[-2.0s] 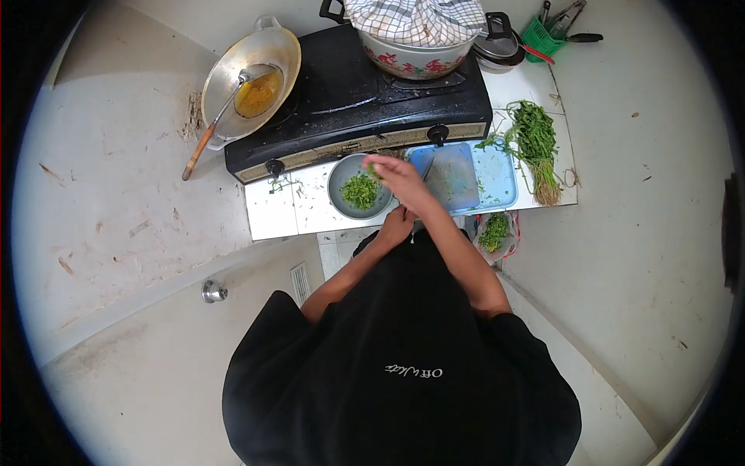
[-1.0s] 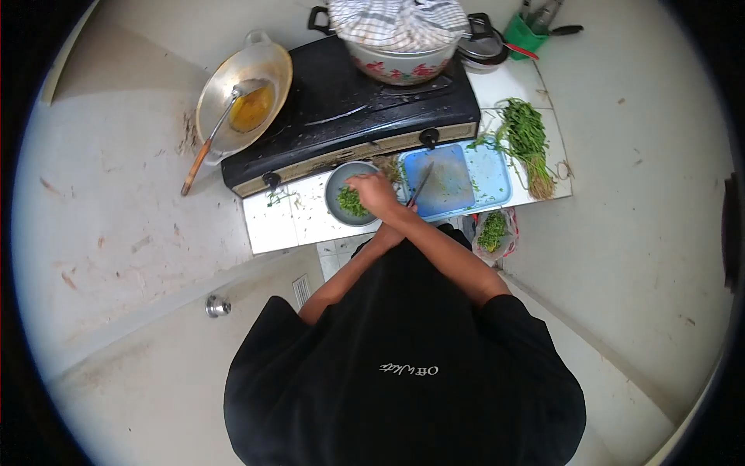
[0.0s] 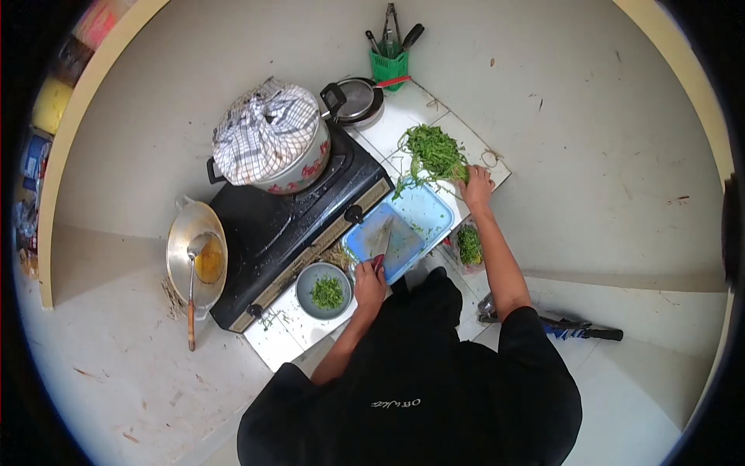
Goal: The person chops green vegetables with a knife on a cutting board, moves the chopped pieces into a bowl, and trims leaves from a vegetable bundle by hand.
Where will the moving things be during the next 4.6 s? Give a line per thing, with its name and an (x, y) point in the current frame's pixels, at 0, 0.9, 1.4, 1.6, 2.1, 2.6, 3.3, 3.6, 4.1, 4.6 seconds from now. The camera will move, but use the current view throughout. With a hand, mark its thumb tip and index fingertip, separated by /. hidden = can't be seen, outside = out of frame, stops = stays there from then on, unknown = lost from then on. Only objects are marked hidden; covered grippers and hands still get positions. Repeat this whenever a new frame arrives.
single leafy green stalk: hidden hidden hidden hidden hidden hidden hidden hidden (443, 150) (429, 131)
left hand: (381, 269)/(372, 263) (411, 238)/(405, 226) (426, 213)/(424, 212) (438, 188)/(435, 192) (451, 159)/(442, 164) (448, 157)/(441, 160) (455, 156)/(450, 156) (458, 154)/(452, 155) (443, 138)/(439, 142) (411, 111)/(414, 118)
right hand: (460, 181)/(469, 166) (443, 173)/(455, 149) (465, 151)/(468, 147) (474, 143)/(477, 135) (462, 159)/(466, 154) (460, 164)/(465, 157) (460, 165)/(465, 158) (460, 165)/(465, 156) (464, 166)/(464, 158) (464, 169)/(462, 160)

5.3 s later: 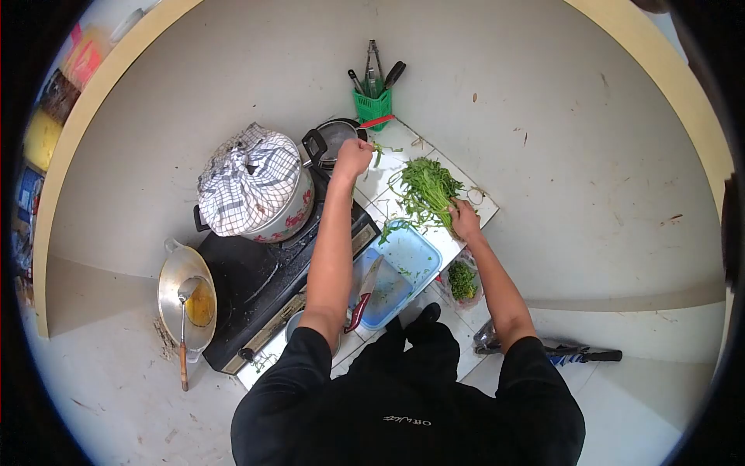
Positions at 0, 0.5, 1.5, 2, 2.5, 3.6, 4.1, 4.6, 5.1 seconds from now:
red-handled kitchen knife: (367, 291) (367, 291) (367, 291) (367, 291) (366, 293) (371, 317) (371, 311) (356, 321) (355, 318)
single leafy green stalk: (387, 149) (407, 204) (412, 268) (410, 270) (418, 266) (393, 282) (395, 279) (398, 279) (384, 274)
left hand: (372, 143)/(369, 153) (395, 197)/(397, 199) (397, 268)/(393, 266) (371, 285)/(360, 279) (365, 303)/(360, 299) (376, 327)/(373, 333) (377, 319)/(373, 327) (368, 327)/(365, 335) (364, 325)/(364, 332)
right hand: (451, 209)/(453, 198) (426, 213)/(435, 184) (398, 267)/(392, 262) (404, 274)/(400, 269) (406, 268)/(403, 264) (373, 290)/(370, 289) (373, 290)/(371, 288) (372, 289)/(369, 286) (369, 251)/(366, 250)

